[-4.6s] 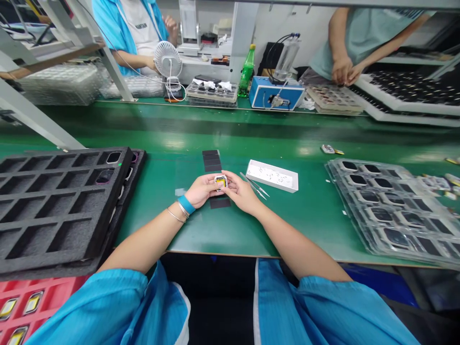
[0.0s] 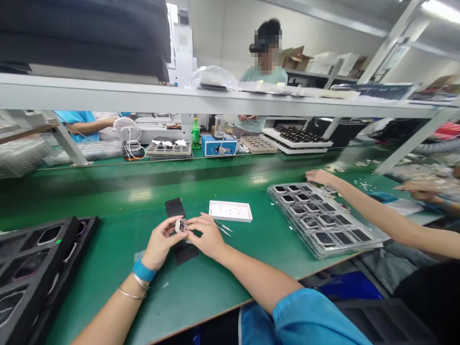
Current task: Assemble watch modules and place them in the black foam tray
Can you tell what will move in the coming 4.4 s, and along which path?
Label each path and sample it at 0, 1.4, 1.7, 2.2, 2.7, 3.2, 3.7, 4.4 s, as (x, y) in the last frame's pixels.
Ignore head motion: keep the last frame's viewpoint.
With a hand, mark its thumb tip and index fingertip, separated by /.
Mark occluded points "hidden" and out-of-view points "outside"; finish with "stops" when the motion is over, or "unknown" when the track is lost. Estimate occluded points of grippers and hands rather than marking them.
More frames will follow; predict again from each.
watch module with yellow battery: (180, 226) (175, 224) (181, 227) (183, 227) (182, 227) (182, 227) (176, 224) (188, 234)
left hand: (188, 233)/(183, 218) (176, 223)/(175, 215) (185, 232)/(182, 218) (185, 233)/(182, 219) (186, 233)/(183, 220) (187, 232)/(183, 220) (175, 222)/(174, 216) (188, 230)/(189, 226)
right hand: (186, 232)/(183, 232) (213, 202)/(209, 203) (188, 226)/(186, 228) (190, 225)/(187, 227) (189, 225)/(187, 228) (188, 228)/(187, 231) (182, 236)/(187, 229) (190, 224)/(188, 222)

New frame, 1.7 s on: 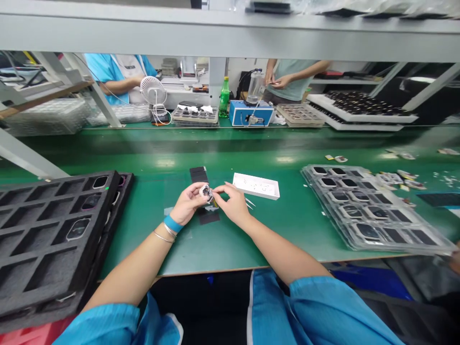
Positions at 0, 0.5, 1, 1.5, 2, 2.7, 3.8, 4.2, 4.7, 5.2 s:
watch module with yellow battery: (206, 193) (208, 193) (207, 193) (206, 193) (201, 190) (212, 200) (195, 194) (194, 200) stops
left hand: (210, 197)/(207, 185) (210, 199)/(207, 186) (211, 199)/(208, 186) (212, 198)/(208, 187) (201, 188)/(199, 182) (213, 197)/(213, 194) (199, 191)/(199, 188) (200, 197)/(199, 194) stops
right hand: (212, 193)/(210, 195) (214, 193)/(211, 194) (214, 193)/(211, 194) (212, 195)/(211, 197) (206, 201)/(210, 196) (216, 191)/(213, 189) (206, 199)/(205, 196) (203, 209)/(201, 208) (201, 209)/(201, 208) (203, 205)/(203, 207)

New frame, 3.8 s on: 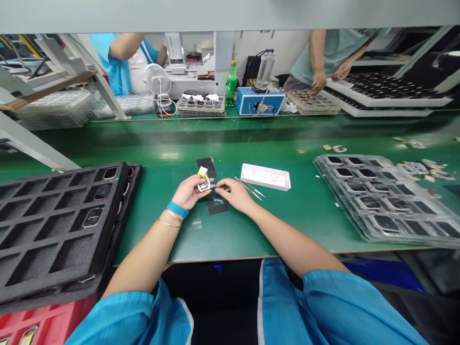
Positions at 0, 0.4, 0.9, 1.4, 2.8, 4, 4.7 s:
watch module with yellow battery: (204, 184) (202, 190) (202, 190) (201, 190) (213, 192) stops
left hand: (208, 180)/(208, 178) (209, 186)/(207, 184) (208, 187)/(208, 184) (207, 187)/(208, 184) (217, 186)/(214, 185) (218, 188)/(215, 186) (223, 195)/(220, 187)
right hand: (215, 189)/(214, 186) (211, 199)/(210, 198) (210, 199)/(210, 198) (212, 196)/(211, 197) (219, 190)/(222, 191) (216, 194)/(219, 191) (220, 182)/(219, 184)

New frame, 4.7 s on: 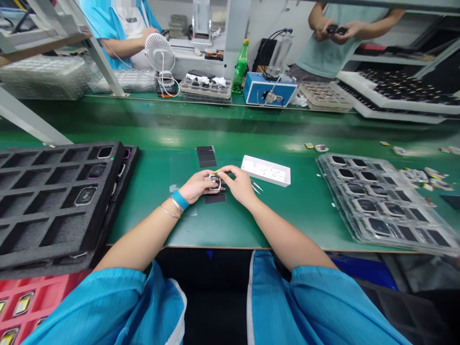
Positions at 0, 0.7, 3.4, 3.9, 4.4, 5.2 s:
watch module with yellow battery: (214, 182) (213, 175) (70, 227) stops
watch module with yellow battery: hidden hidden (302, 130) (254, 140) (221, 172) (217, 169)
left hand: (221, 185)/(219, 177) (217, 176)/(218, 170) unknown
right hand: (219, 172)/(218, 174) (213, 179)/(213, 169) (294, 137)/(303, 124) (246, 153)/(266, 120) (222, 180)/(219, 167) (220, 174)/(217, 176)

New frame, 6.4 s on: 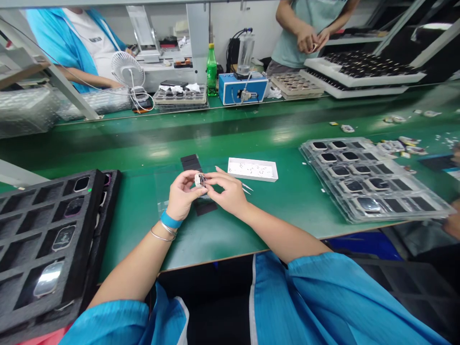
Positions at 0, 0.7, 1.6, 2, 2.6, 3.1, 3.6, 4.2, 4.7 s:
watch module with yellow battery: (201, 180) (199, 180) (205, 190) (206, 190) (187, 183) (189, 185) (191, 187) (198, 192) (198, 192)
left hand: (209, 190)/(197, 174) (199, 184)/(196, 172) (204, 190)/(207, 179) (208, 190)/(210, 181) (190, 181)/(190, 178) (191, 182)/(190, 180) (193, 182)/(193, 180) (203, 186)/(202, 185) (203, 187)/(204, 185)
right hand: (206, 185)/(202, 187) (242, 159)/(237, 164) (210, 178)/(207, 174) (210, 178)/(203, 178) (200, 193)/(199, 193) (196, 199)/(197, 202) (199, 190)/(201, 193) (201, 191)/(207, 184) (202, 192)/(205, 189)

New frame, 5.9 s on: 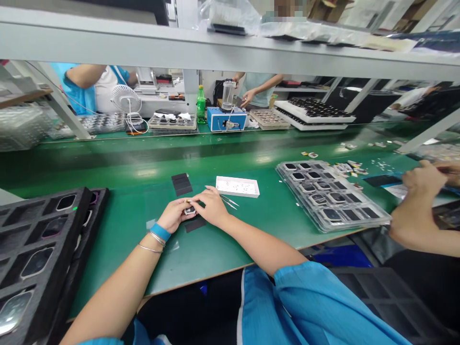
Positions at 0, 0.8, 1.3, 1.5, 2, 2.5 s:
watch module with yellow battery: (190, 208) (193, 202) (194, 201) (194, 200) (179, 193) (170, 191)
left hand: (193, 205)/(195, 201) (197, 202)/(200, 193) (198, 203)/(202, 198) (198, 203)/(202, 198) (180, 191)/(181, 185) (176, 194)/(166, 181)
right hand: (192, 202)/(190, 204) (192, 209)/(189, 196) (190, 210)/(189, 196) (190, 210)/(188, 195) (194, 199)/(194, 188) (196, 198)/(195, 191)

